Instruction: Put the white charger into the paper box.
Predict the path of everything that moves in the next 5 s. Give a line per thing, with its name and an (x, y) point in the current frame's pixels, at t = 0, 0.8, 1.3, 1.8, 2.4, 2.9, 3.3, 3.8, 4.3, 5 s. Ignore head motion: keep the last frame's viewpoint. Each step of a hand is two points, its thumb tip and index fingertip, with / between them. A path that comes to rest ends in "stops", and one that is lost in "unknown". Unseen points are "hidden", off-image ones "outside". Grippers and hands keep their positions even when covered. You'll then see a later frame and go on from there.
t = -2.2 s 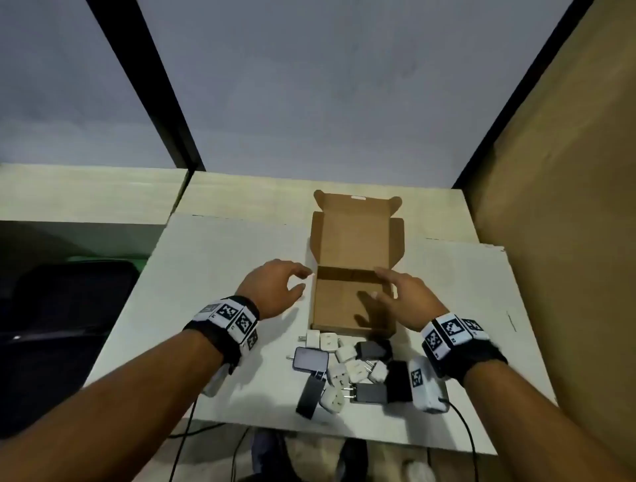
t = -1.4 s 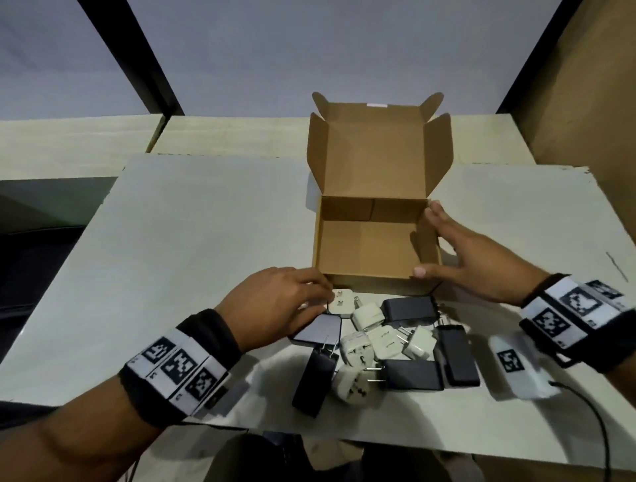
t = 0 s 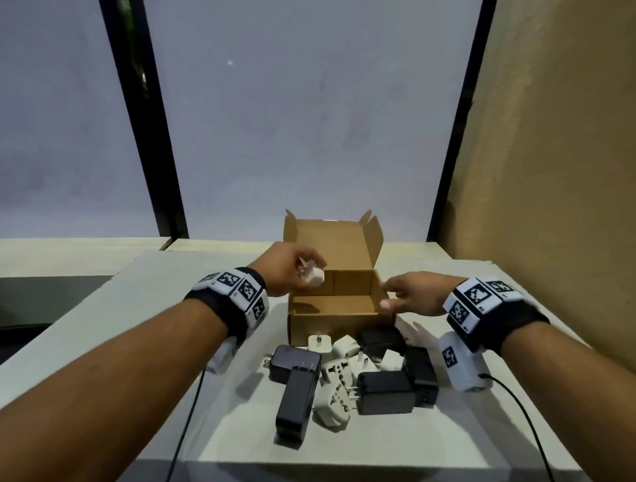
small white plug charger: (319, 344) (319, 344) (319, 344) (321, 345) (327, 313) (329, 305) (331, 302) (322, 297) hidden hidden
left hand: (319, 286)/(324, 265) (320, 302)/(312, 288) (314, 295)/(307, 285) (319, 339)/(326, 334) (325, 297)/(327, 295) (330, 299)/(332, 295) (336, 282)/(336, 282) (320, 296)/(323, 291) (348, 313)/(352, 305) (344, 355)/(359, 337)
right hand: (377, 305)/(382, 284) (359, 304)/(374, 270) (355, 302)/(371, 268) (353, 305)/(368, 268) (350, 307)/(366, 269) (347, 307)/(363, 270) (345, 305)/(359, 270) (347, 306)/(365, 269) stops

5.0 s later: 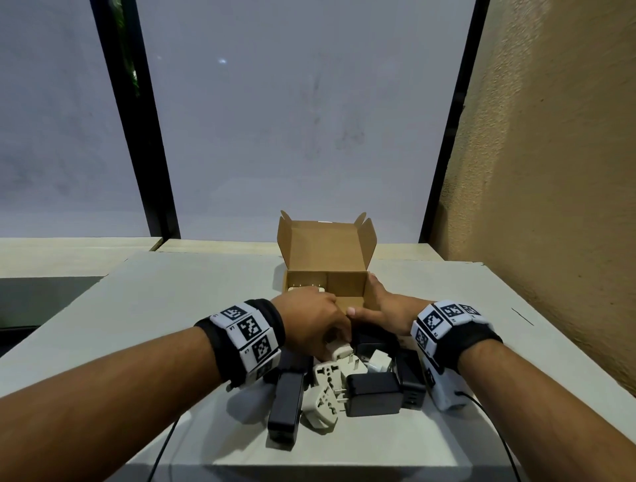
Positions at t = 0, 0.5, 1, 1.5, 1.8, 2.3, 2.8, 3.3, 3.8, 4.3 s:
small white plug charger: (341, 351) (340, 284) (328, 287) (337, 305) (336, 303) stops
small white plug charger: (328, 374) (328, 374) (328, 374) (328, 374) (328, 374) (328, 374) (328, 374) (333, 371) (334, 284) (345, 276)
left hand: (338, 357)/(353, 338) (345, 298)/(347, 274) (324, 298)/(343, 285) (332, 307)/(356, 302) (345, 311)/(349, 304) (333, 303)/(345, 295) (343, 301)/(353, 304) (340, 375)/(331, 360) (353, 283)/(352, 280) (352, 293)/(351, 261)

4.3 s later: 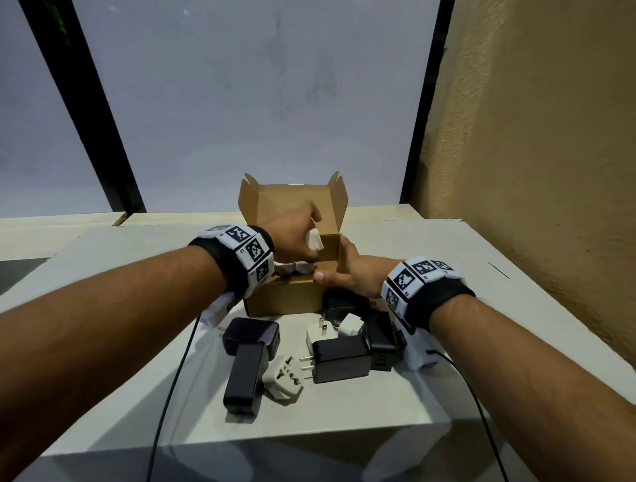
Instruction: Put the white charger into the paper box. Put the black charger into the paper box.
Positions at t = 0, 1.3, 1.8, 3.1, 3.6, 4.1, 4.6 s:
small white plug charger: (314, 240) hidden hidden (323, 261) stops
black charger brick: (245, 378) (245, 378) (245, 378) (245, 378) (239, 375) (263, 247) (263, 264)
left hand: (322, 257)/(320, 223) (329, 266)/(329, 254) (332, 258)/(329, 252) (267, 357)/(286, 328) (247, 409)/(284, 327) (276, 271)/(277, 215) (269, 281)/(277, 269)

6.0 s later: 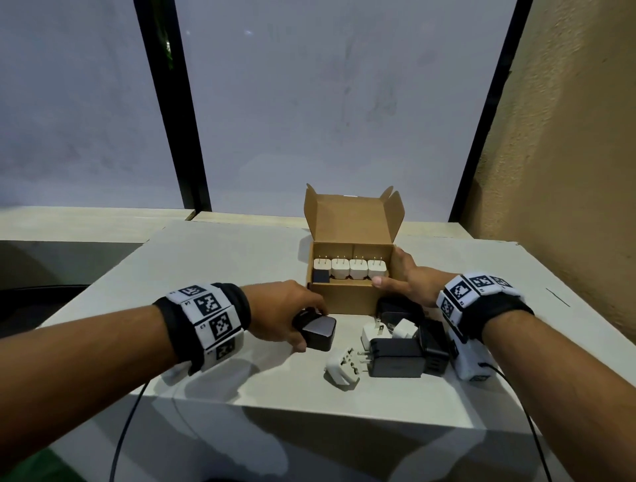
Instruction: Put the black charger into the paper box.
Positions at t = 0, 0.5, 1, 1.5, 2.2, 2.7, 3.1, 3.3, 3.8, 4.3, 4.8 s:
black charger brick: (316, 330) (342, 256) (347, 258) (345, 262) (342, 271) (340, 275) stops
left hand: (308, 349)/(325, 314) (346, 258)/(341, 232) (349, 249)/(350, 237) (349, 251)/(353, 236) (346, 267)/(344, 255) (343, 269)/(336, 266) (341, 269)/(335, 267) (341, 271)/(336, 271) (339, 274)/(349, 270) (407, 347)/(397, 328) (395, 358)/(396, 332)

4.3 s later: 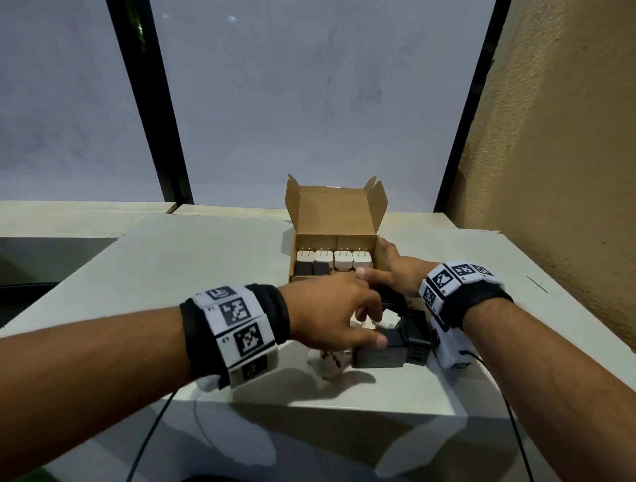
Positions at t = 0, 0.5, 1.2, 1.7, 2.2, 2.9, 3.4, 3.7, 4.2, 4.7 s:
black charger brick: (381, 350) (383, 344) (349, 248) (338, 259) (333, 267) (337, 268) stops
black charger brick: (416, 337) (416, 337) (416, 337) (416, 337) (416, 337) (416, 337) (416, 337) (418, 338) (403, 347) (392, 299)
left hand: (388, 338)/(379, 318) (377, 349)/(379, 322) (327, 243)/(351, 229) (324, 252)/(350, 244) (329, 269)/(353, 259) (323, 264)/(352, 265) (388, 278)/(398, 281) (418, 342)/(414, 330) (405, 359)/(404, 324) (389, 318)/(398, 269)
right hand: (355, 271)/(370, 237) (357, 270)/(373, 237) (357, 272)/(374, 239) (355, 268)/(373, 239) (356, 269)/(374, 238) (357, 270)/(374, 239) (355, 275)/(368, 258) unknown

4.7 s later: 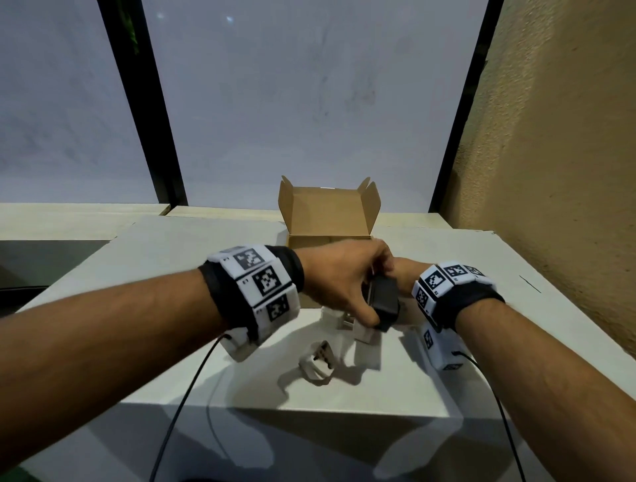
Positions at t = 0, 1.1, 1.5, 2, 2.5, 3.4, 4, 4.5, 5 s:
black charger brick: (384, 301) (349, 265) (348, 266) (343, 272) (345, 271) (350, 269) stops
black charger brick: (375, 304) (375, 304) (375, 304) (375, 304) (384, 309) (370, 322) (360, 295) (326, 261) (333, 241)
left hand: (379, 321)/(389, 271) (350, 277)/(354, 256) (349, 276)/(355, 256) (356, 259)/(346, 262) (383, 321)/(381, 314) (385, 346)/(383, 309) (375, 312)/(384, 286) (344, 255)/(335, 259) (344, 236)/(332, 232)
right hand: (380, 278)/(386, 261) (339, 268)/(355, 240) (342, 271)/(358, 242) (346, 273)/(362, 244) (357, 256)/(371, 242) (347, 270)/(365, 239) (353, 260)/(371, 237) (342, 273)/(362, 242) (345, 274)/(363, 245)

